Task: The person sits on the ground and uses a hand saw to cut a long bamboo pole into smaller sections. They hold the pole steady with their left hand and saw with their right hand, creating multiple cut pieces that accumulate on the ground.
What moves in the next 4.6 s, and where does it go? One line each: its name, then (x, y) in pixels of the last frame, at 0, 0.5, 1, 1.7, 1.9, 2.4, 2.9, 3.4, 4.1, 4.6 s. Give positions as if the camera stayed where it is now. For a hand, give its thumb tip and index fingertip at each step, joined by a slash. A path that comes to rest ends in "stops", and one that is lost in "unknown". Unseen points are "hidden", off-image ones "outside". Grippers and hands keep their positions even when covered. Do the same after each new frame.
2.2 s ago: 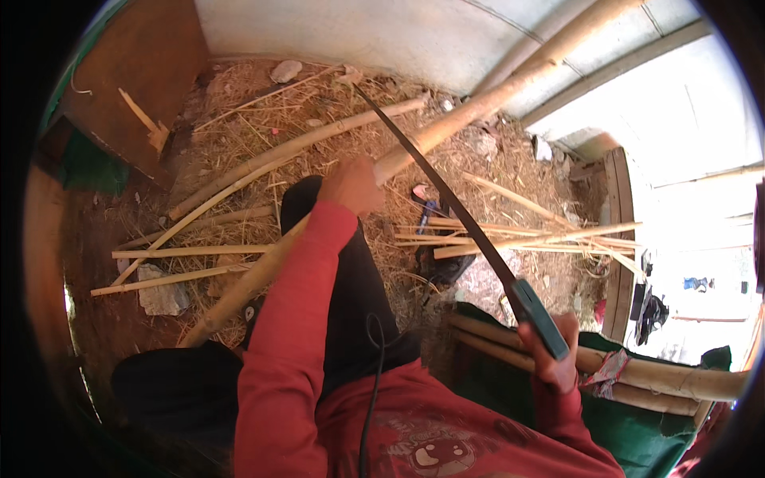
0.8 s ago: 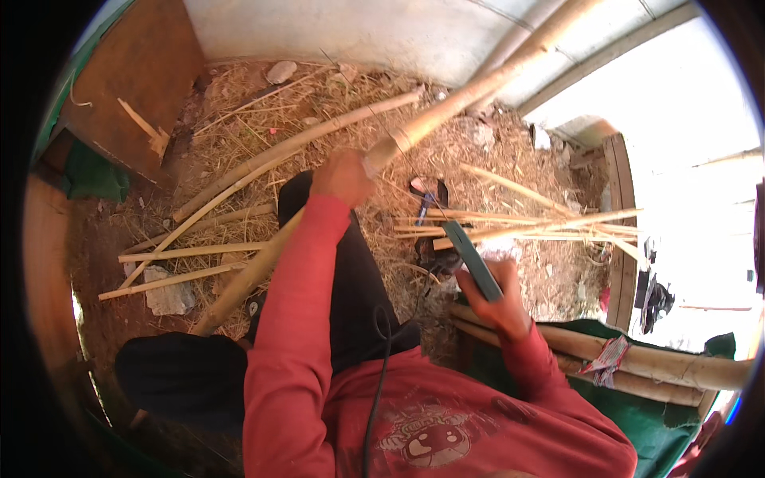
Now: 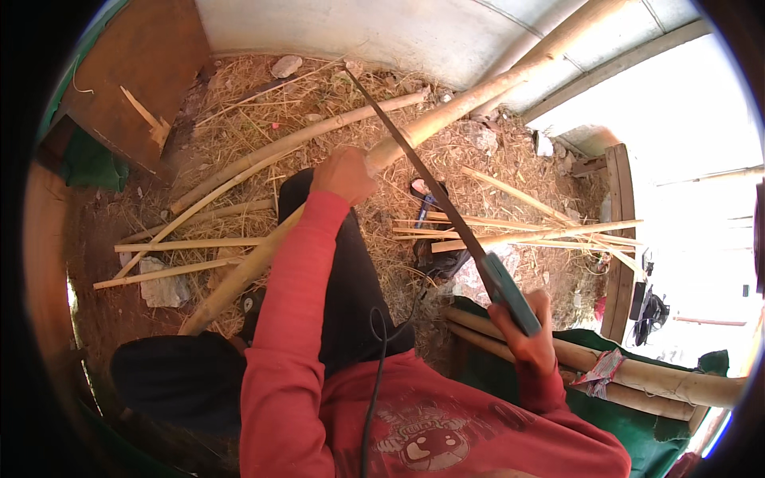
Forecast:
hand saw with teal handle: (454, 215) (434, 185) (435, 177) (442, 181) (469, 239) (428, 185) (462, 220) (448, 215) (457, 213) (437, 191)
right hand: (480, 295)/(487, 305) (473, 266)/(481, 277) (473, 275)/(485, 286) (493, 266)/(492, 276) (503, 325)/(508, 333) (472, 285)/(472, 282) (487, 301)/(493, 307) (480, 293)/(487, 302) (484, 303)/(491, 310) (493, 295)/(483, 273)

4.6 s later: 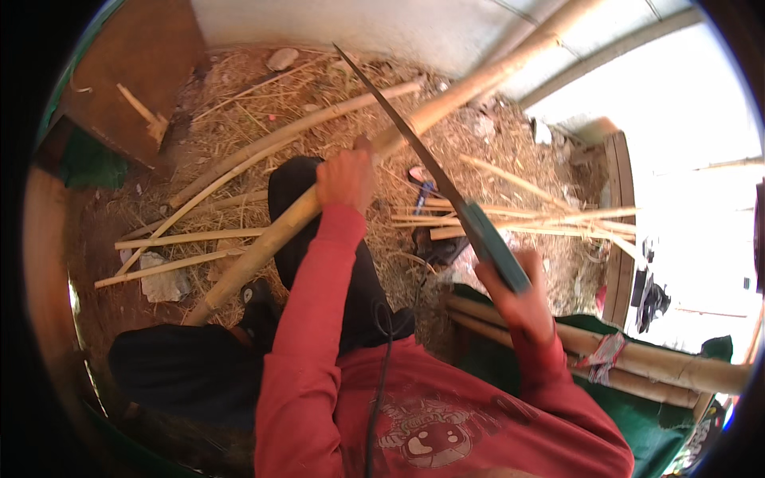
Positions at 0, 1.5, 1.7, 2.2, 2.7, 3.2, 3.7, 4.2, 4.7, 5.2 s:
hand saw with teal handle: (439, 177) (426, 190) (400, 167) (342, 160) (342, 153) (334, 147) (349, 162) (486, 160) (443, 176) (456, 207)
long thick bamboo pole: (378, 148) (375, 149) (378, 148) (378, 148) (378, 148) (378, 148) (378, 148) (365, 162) (363, 160) (364, 156)
bunch of split bamboo strips: (524, 222) (524, 222) (524, 222) (524, 222) (525, 232) (527, 273) (577, 265) stops
left hand: (360, 158)/(356, 150) (373, 169)/(366, 149) (355, 137)/(354, 129) (332, 140)/(343, 149) (344, 141)/(354, 156) (341, 149)/(350, 162) (344, 132)/(365, 137) (371, 178)/(349, 168) (361, 177)/(348, 164) (355, 172)/(344, 160)
right hand: (494, 282)/(484, 260) (473, 285)/(479, 289) (432, 275)/(448, 276) (467, 201)/(479, 205) (499, 228)/(526, 242) (520, 266)/(545, 276) (385, 302)/(381, 267) (535, 257)/(532, 264) (484, 270)/(499, 277) (484, 285)/(485, 283)

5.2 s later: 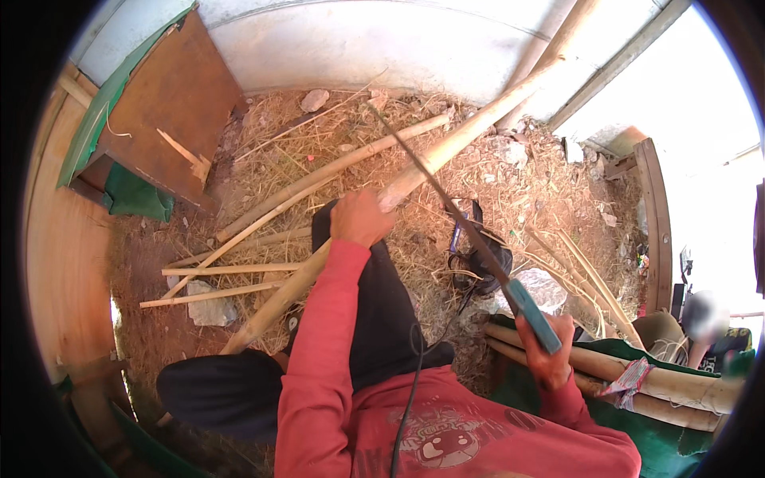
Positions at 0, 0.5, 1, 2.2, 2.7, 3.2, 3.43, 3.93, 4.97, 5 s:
hand saw with teal handle: (476, 239) (458, 216) (474, 221) (478, 237) (433, 189) (455, 212) (443, 214) (451, 206) (477, 240) (479, 245)
right hand: (505, 312)/(506, 310) (504, 299)/(505, 303) (517, 301)/(516, 310) (512, 307)/(505, 294) (482, 259)/(482, 262) (494, 271)/(489, 263) (482, 278)/(492, 289) (507, 279)/(513, 292) (523, 326)/(528, 338) (522, 324)/(527, 336)

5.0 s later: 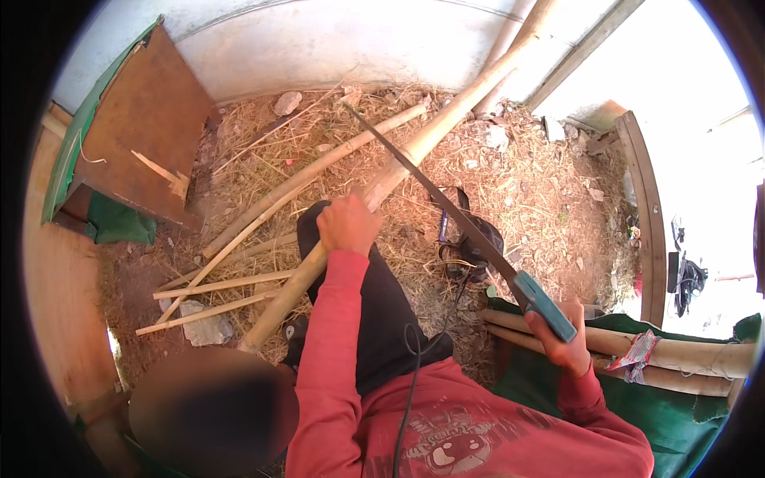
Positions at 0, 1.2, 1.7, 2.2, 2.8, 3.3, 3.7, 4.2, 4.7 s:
hand saw with teal handle: (471, 232) (462, 234) (468, 218) (431, 205) (455, 212) (440, 200) (453, 222) (439, 200) (481, 240)
left hand: (366, 208)/(353, 196) (366, 203)/(362, 194) (370, 204)/(364, 195) stops
right hand: (524, 309)/(531, 320) (509, 303)/(511, 308) (526, 293)/(529, 300) (485, 284)/(490, 291) (498, 284)/(502, 287) (490, 281)/(486, 277) (495, 288)/(494, 289) (495, 285)/(497, 289) (517, 317)/(522, 319)

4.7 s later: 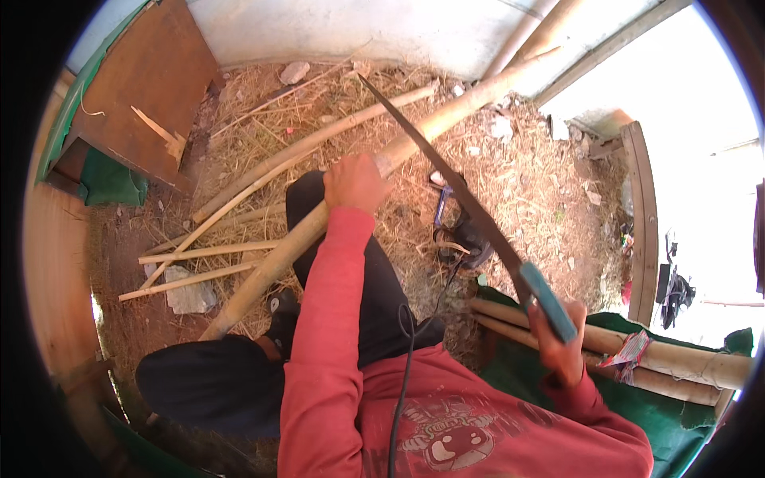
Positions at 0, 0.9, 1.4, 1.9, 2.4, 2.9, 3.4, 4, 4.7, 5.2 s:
hand saw with teal handle: (480, 217) (467, 218) (450, 199) (478, 211) (450, 171) (435, 154) (482, 215) (464, 184) (442, 156) (466, 192)
right hand: (513, 300)/(518, 302) (505, 288)/(508, 296) (497, 288)/(500, 287) (519, 291)/(521, 304) (511, 271)/(511, 274) (482, 229)/(485, 236) (523, 303)/(525, 308) (525, 270)/(529, 277) (496, 233)/(496, 239) (505, 271)/(504, 267)

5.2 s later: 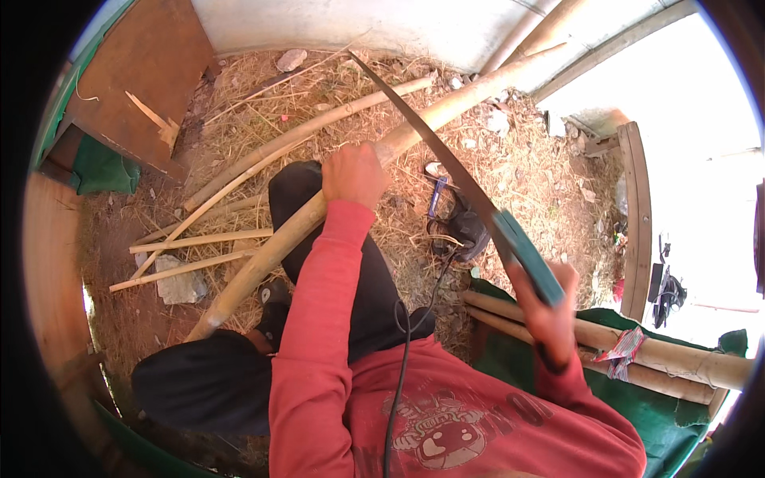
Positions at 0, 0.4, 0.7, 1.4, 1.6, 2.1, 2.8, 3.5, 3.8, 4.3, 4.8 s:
hand saw with teal handle: (466, 185) (450, 151) (471, 187) (474, 202) (452, 193) (454, 189) (458, 186) (433, 167) (436, 168) (447, 187) (441, 170)
long thick bamboo pole: (385, 151) (383, 150) (380, 152) (383, 151) (373, 154) (375, 156) (368, 145) (367, 147) (368, 141) (359, 145) (364, 141)
left hand: (367, 166)/(361, 161) (365, 166)/(360, 160) (365, 168)/(360, 162) (363, 164)/(356, 159) (367, 172)/(360, 167) (375, 181)/(364, 164) (361, 166)/(352, 147) (361, 174)/(356, 161) (358, 175)/(357, 167) (353, 171)/(351, 164) (358, 169)/(352, 162)
right hand: (503, 266)/(502, 263) (500, 243)/(496, 238) (509, 272)/(508, 271) (512, 287)/(511, 289) (495, 282)/(494, 283) (488, 278)/(491, 284) (510, 279)/(517, 288) (472, 252)/(469, 249) (482, 256)/(479, 256) (485, 264)/(488, 273) (482, 255)/(482, 264)

